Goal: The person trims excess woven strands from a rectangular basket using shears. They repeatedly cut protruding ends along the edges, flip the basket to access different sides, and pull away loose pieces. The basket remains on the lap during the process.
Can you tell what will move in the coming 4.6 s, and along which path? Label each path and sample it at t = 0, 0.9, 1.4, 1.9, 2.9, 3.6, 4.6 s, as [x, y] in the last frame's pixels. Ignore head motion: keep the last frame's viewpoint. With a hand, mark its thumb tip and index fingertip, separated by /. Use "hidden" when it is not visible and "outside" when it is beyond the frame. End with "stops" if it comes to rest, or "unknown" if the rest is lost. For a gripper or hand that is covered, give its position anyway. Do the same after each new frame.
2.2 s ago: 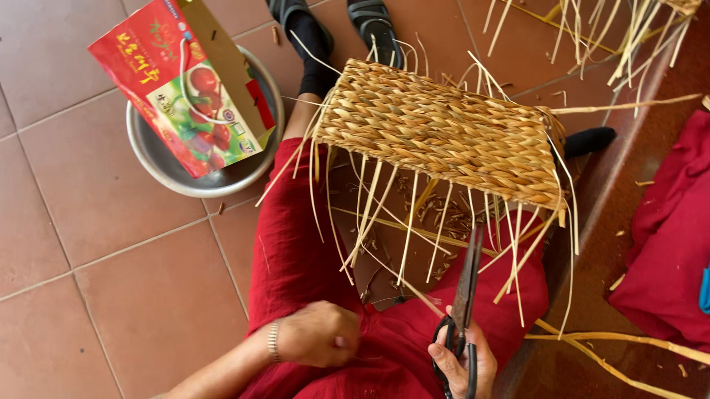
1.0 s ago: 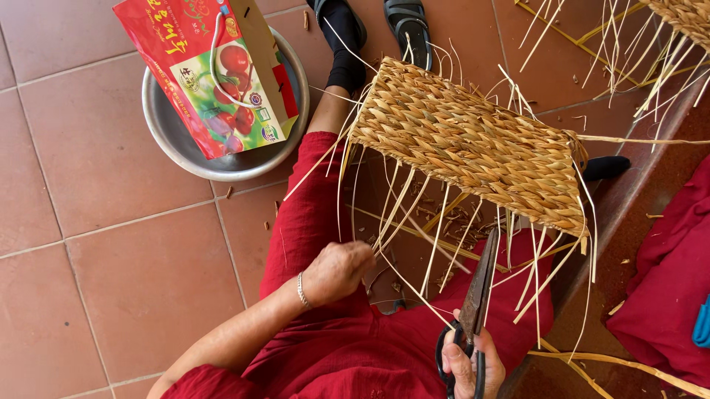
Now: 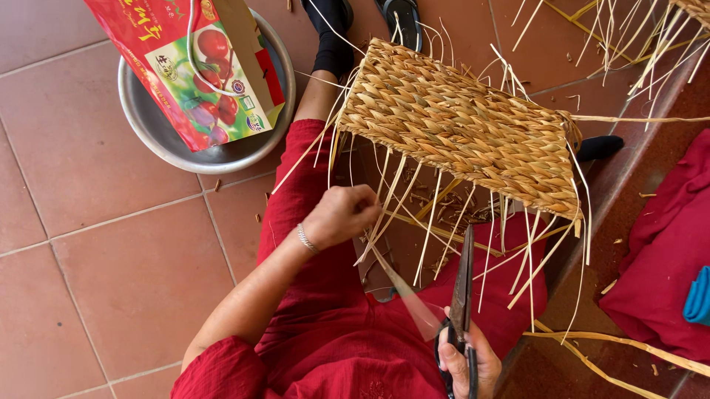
black-handled metal shears: [459, 319] [480, 312] [470, 314] [472, 328] [434, 277] [405, 261] [502, 333]
left hand: [378, 207]/[371, 206] [355, 164]/[356, 179] [292, 233]/[287, 244] [371, 198]/[371, 185] [376, 183]/[370, 187] [355, 184]/[354, 195] [391, 196]/[392, 174]
right hand: [444, 344]/[451, 311] [447, 333]/[454, 305] [451, 335]/[459, 309] [450, 342]/[462, 315] [463, 310]/[406, 275] [421, 285]/[385, 272] [493, 359]/[471, 316]

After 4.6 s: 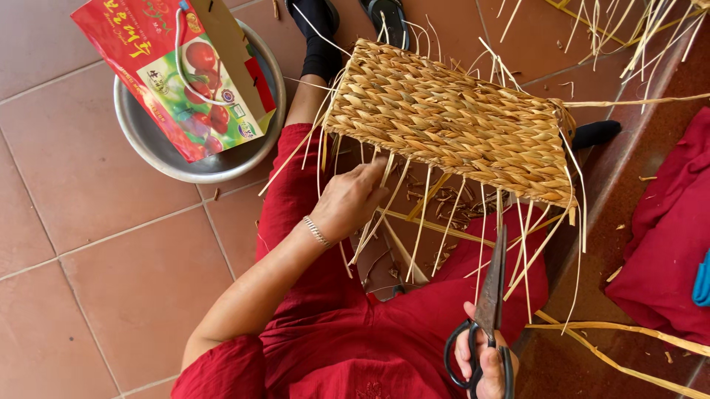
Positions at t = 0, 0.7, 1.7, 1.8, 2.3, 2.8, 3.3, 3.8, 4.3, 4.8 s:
woven rectangular basket with yellow wire frame: [448, 124] [448, 124] [448, 124] [448, 124] [449, 128] [444, 130] [438, 132] [438, 131] [473, 96] [491, 83]
black-handled metal shears: [487, 318] [603, 382] [587, 346] [589, 344] [587, 344] [582, 348] [591, 358] stops
left hand: [382, 192]/[382, 170] [374, 208]/[372, 185] [390, 186]/[392, 173] [396, 184]/[399, 168] [412, 160]/[409, 157] [404, 155]/[398, 160] [394, 155]/[393, 148] [394, 155]/[392, 143] [391, 146]/[392, 123] [393, 137]/[404, 98]
right hand: [494, 349]/[473, 308] [579, 376]/[588, 369] [559, 346]/[600, 348] [557, 346]/[600, 350] [556, 344]/[602, 348] [553, 349]/[587, 352] [583, 292]/[592, 286] [565, 184]/[546, 185] [570, 222]/[580, 191] [629, 227]/[606, 191]

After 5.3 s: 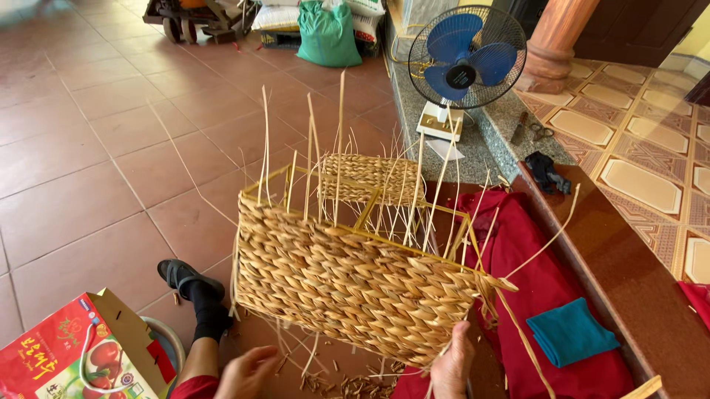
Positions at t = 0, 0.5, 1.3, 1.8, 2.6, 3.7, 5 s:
woven rectangular basket with yellow wire frame: [355, 277] [327, 297] [318, 326] [327, 390] outside stops
left hand: [277, 348]/[276, 335] [182, 276]/[210, 287] outside/[150, 345] outside outside outside outside
right hand: [467, 321]/[452, 307] [458, 320]/[443, 302] [454, 336]/[444, 300] outside/[458, 365] outside outside outside

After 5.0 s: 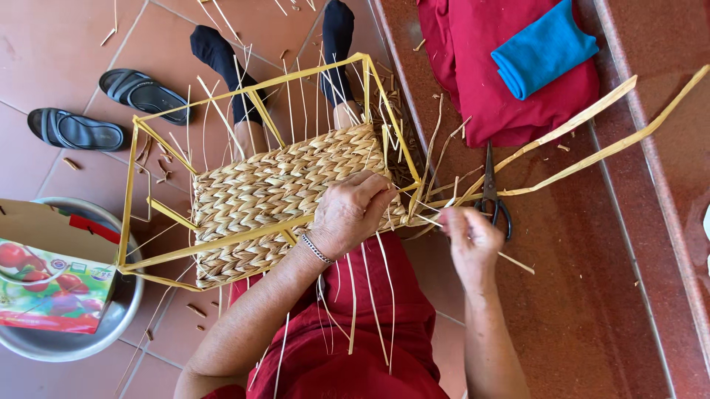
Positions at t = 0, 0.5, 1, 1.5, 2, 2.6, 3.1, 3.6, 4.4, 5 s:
black-handled metal shears: [489, 193] [489, 193] [489, 193] [491, 193] [492, 191] [517, 200] [578, 296] [427, 281] [452, 276] [515, 260]
left hand: [390, 194]/[381, 195] [343, 224]/[349, 217] [364, 242]/[367, 235] [395, 207]/[394, 205] [381, 218]/[380, 215] [375, 219]/[371, 214] [378, 224]/[372, 222] [380, 221]/[376, 220] [305, 278]/[306, 273] [220, 301]/[220, 299]
right hand: [441, 211]/[438, 211] [487, 197]/[493, 194] [461, 211]/[466, 210] [483, 216]/[502, 207] [493, 222]/[512, 206] [509, 220]/[534, 203] [551, 330]/[542, 286] [459, 279]/[413, 284] [473, 287]/[441, 274] [515, 289]/[495, 251]

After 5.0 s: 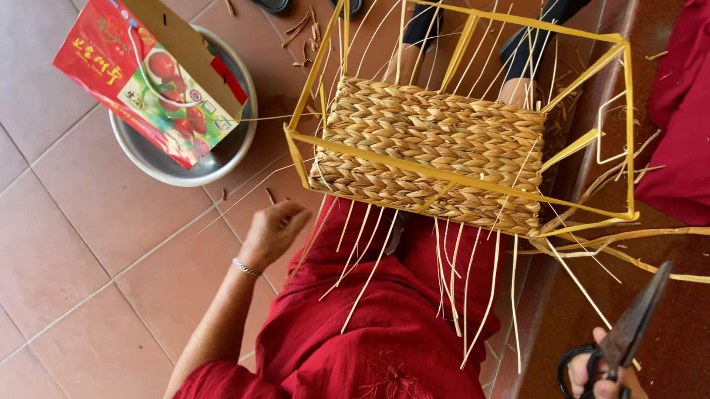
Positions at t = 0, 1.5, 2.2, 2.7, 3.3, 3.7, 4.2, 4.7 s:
black-handled metal shears: [617, 350] [616, 296] stops
left hand: [307, 215]/[306, 213] [364, 224]/[364, 236] [345, 255]/[341, 264] [347, 237]/[349, 253] [369, 159]/[380, 178] [364, 203]/[370, 190] [357, 235]/[357, 225] [371, 182]/[365, 175]
right hand: [601, 379]/[597, 327] [389, 187]/[405, 125] [376, 156]/[411, 167] [376, 160]/[397, 140] [400, 178]/[392, 146] [397, 176]/[394, 146] [382, 245]/[370, 237] [390, 202]/[390, 204]

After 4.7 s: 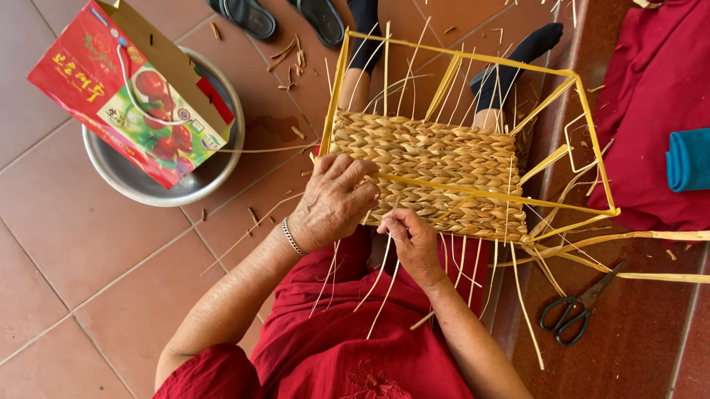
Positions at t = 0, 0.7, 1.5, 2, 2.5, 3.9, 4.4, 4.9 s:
left hand: [375, 200]/[371, 193] [378, 200]/[373, 194] [391, 183]/[378, 176] [387, 184]/[382, 177] [388, 183]/[385, 172] [393, 191]/[382, 184] [394, 194]/[387, 180] [389, 183]/[388, 174]
right hand: [387, 219]/[387, 221] [379, 249]/[369, 241] [374, 233]/[366, 234] [372, 246]/[366, 247] [385, 232]/[376, 230] [394, 230]/[393, 227] [397, 211]/[384, 212] [387, 240]/[376, 245]

